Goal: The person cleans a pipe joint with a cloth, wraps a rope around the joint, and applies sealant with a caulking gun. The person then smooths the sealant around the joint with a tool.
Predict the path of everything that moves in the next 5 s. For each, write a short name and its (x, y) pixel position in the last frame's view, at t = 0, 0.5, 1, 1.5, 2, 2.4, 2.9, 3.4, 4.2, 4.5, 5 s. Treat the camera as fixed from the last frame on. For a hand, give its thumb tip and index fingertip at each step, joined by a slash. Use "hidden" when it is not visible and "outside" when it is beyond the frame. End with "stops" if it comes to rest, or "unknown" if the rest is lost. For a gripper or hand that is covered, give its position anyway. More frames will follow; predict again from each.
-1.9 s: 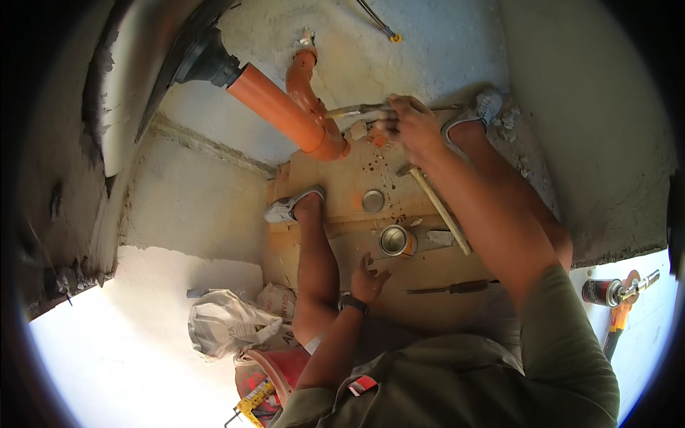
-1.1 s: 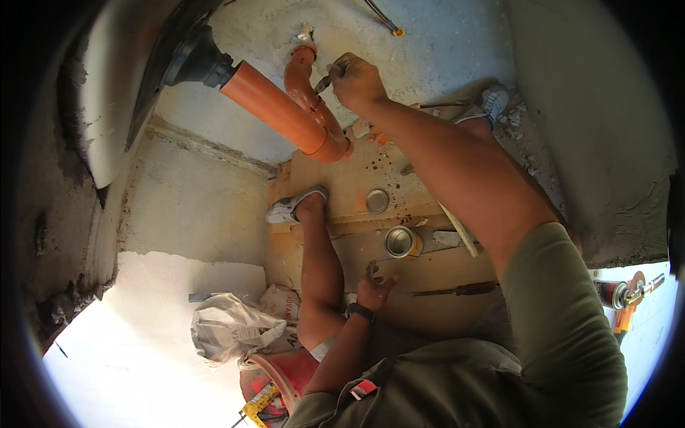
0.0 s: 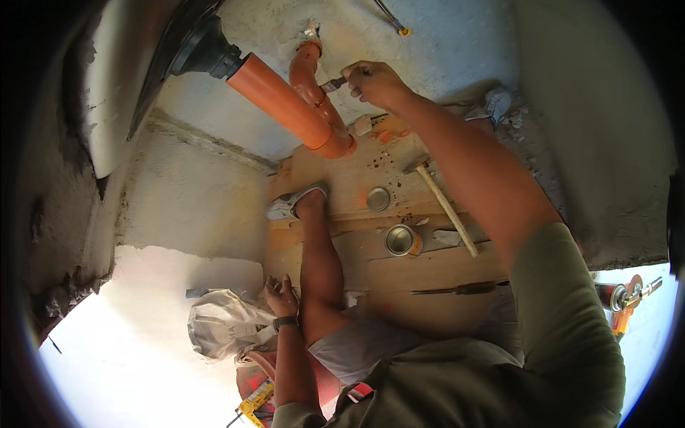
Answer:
small paintbrush: (340, 81) (341, 102) (353, 79) (409, 184) (417, 228) (440, 223) (480, 186) (358, 69) (343, 86) (337, 96) (367, 80)
left hand: (285, 275)/(270, 276) (289, 276)/(275, 277) (292, 275)/(278, 276) (294, 273)/(280, 273) (297, 271)/(282, 272) (299, 272)/(283, 270) (299, 277)/(285, 275) stops
right hand: (342, 73)/(344, 79) (346, 101)/(344, 100) (363, 74)/(359, 76) (415, 169)/(420, 168) (421, 215)/(427, 219) (462, 210)/(461, 215) (482, 164)/(477, 165) (368, 57)/(371, 63) (347, 84)/(349, 85) (333, 99)/(330, 97) (378, 75)/(376, 74)

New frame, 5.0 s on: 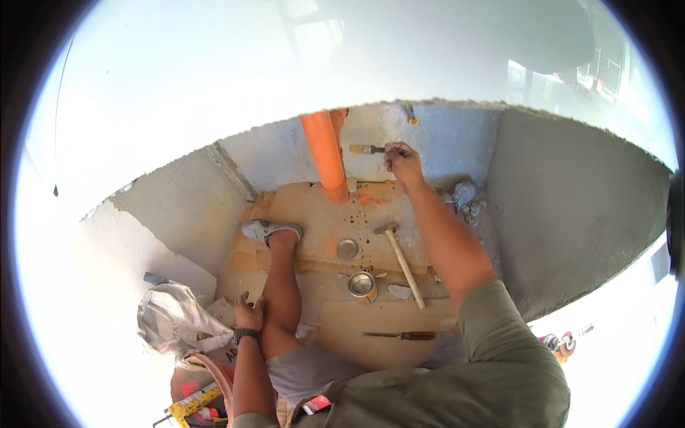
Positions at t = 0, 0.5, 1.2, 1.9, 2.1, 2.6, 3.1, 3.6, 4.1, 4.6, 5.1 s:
small paintbrush: (374, 150) (362, 160) (403, 217) (414, 276) (425, 278) (426, 278) (422, 278) (416, 279) (395, 273) (363, 279) (358, 275)
round metal lid: (347, 249) (347, 249) (347, 249) (347, 249) (343, 250) (335, 253) (364, 277) (366, 281) (365, 280) (365, 282) (360, 280)
left hand: (260, 299)/(246, 293) (260, 299)/(246, 294) (263, 298)/(249, 292) (353, 262)/(339, 238) (356, 261)/(352, 234) (346, 260)/(328, 248) (372, 288)/(357, 278) (373, 299)/(366, 274) (371, 308)/(361, 278) (368, 310)/(348, 293) (359, 309)/(344, 299)
right hand: (384, 149)/(382, 147) (369, 166)/(367, 161) (434, 214)/(428, 215) (418, 299)/(414, 291) (429, 306)/(424, 296) (429, 304)/(425, 296) (424, 305)/(420, 296) (419, 305)/(416, 297) (401, 298)/(399, 288) (376, 291)/(386, 273) (356, 297)/(370, 266)

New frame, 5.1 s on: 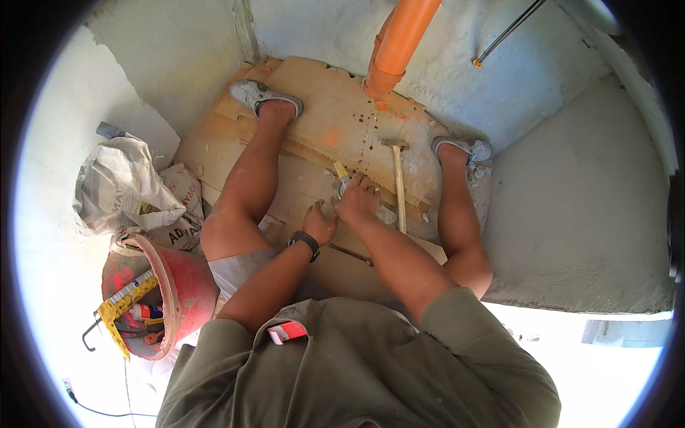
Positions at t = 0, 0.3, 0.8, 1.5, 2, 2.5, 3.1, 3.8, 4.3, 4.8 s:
small paintbrush: (345, 179) (344, 178) (453, 262) (478, 358) (482, 359) hidden hidden hidden hidden hidden
small tin can: (347, 189) (340, 190) (444, 286) (463, 358) (465, 360) hidden hidden hidden hidden hidden
round metal lid: (347, 185) (343, 186) (474, 293) hidden hidden hidden hidden hidden hidden hidden
off-white cloth rag: (126, 239) (126, 239) (126, 239) (126, 239) (126, 239) (126, 239) (126, 239) (129, 242) (115, 236) (75, 184)
left hand: (333, 216)/(319, 199) (333, 204)/(319, 184) (299, 166)/(288, 143) (316, 173)/(305, 147) (304, 193)/(295, 170) (326, 217)/(324, 203) (125, 275)/(114, 260) (134, 252)/(130, 250) (104, 233)/(108, 232) unknown
right hand: (334, 202)/(361, 175) (333, 199)/(361, 173) (434, 292)/(474, 259) (462, 354)/(487, 365) (460, 360)/(478, 367) (418, 269)/(421, 243) (390, 227)/(391, 220) (393, 228)/(393, 223) (389, 230)/(391, 218) (379, 207)/(348, 182)

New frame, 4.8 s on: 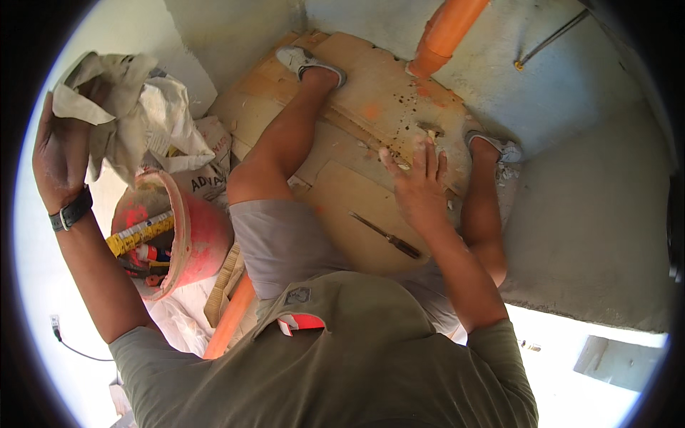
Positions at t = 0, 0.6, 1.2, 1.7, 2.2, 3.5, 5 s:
off-white cloth rag: (110, 105) (411, 150) (396, 156) (396, 179) (384, 195) (389, 166) (399, 161)
left hand: (58, 99)/(81, 69) (420, 150)/(417, 145) (402, 138)/(403, 146) (415, 163)/(416, 158) (397, 197)/(405, 184) (392, 156)/(404, 154) (403, 144)/(419, 151)
right hand: (410, 181)/(384, 150) (403, 168)/(415, 124) (386, 181)/(396, 139) (375, 231)/(385, 170) (419, 252)/(392, 196) (385, 186)/(422, 117) (472, 133)/(418, 124)

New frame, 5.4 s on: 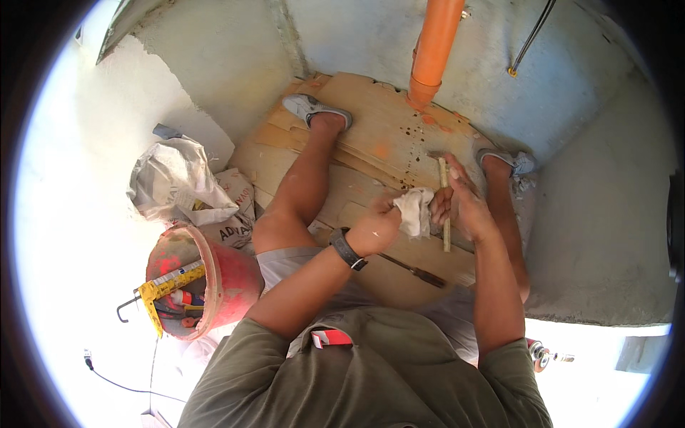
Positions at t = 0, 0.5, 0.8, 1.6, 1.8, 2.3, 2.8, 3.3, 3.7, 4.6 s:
off-white cloth rag: (414, 210) (419, 190) (425, 203) (392, 166) (393, 172) (421, 179) (401, 198) (422, 180) (337, 151) (155, 252)
left hand: (407, 206)/(424, 199) (410, 217)/(427, 196) (415, 208)/(420, 189) (392, 158)/(388, 154) (391, 162)/(388, 154) (422, 191)/(420, 178) (399, 198)/(404, 178) (398, 207)/(382, 167) (338, 172)/(322, 143) (154, 240)/(143, 239)
right hand: (453, 168)/(440, 164) (443, 178)/(438, 161) (443, 171)/(433, 169) (407, 220)/(403, 174) (454, 194)/(409, 173) (453, 169)/(422, 151) (403, 219)/(421, 162) (443, 163)/(441, 148) (422, 173)/(424, 141) (459, 202)/(460, 187)

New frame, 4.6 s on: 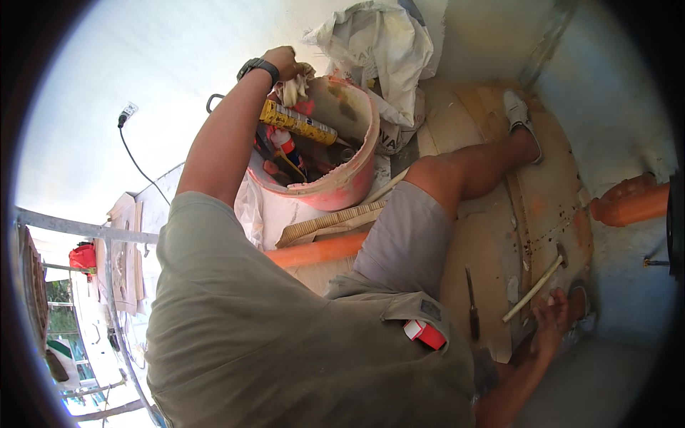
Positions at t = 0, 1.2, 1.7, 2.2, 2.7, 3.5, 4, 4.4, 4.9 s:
torn cardboard strip: (331, 223) (331, 223) (344, 219) (336, 222) (382, 208) (572, 182) (582, 266) (590, 264) (559, 247)
left hand: (306, 73)/(291, 63) (288, 232)/(282, 221) (317, 245)/(304, 236) (298, 248)/(294, 243) (382, 181)/(383, 185) (606, 162)/(610, 160) (568, 222)/(570, 204) (578, 270)/(586, 257) (562, 263)/(566, 258)
right hand: (550, 301)/(557, 291) (526, 293)/(527, 287) (516, 303)/(520, 296) (512, 307)/(515, 300) (508, 311)/(513, 302) (561, 281)/(595, 267) (577, 284)/(589, 268) (605, 251)/(607, 238) (597, 249)/(598, 240)

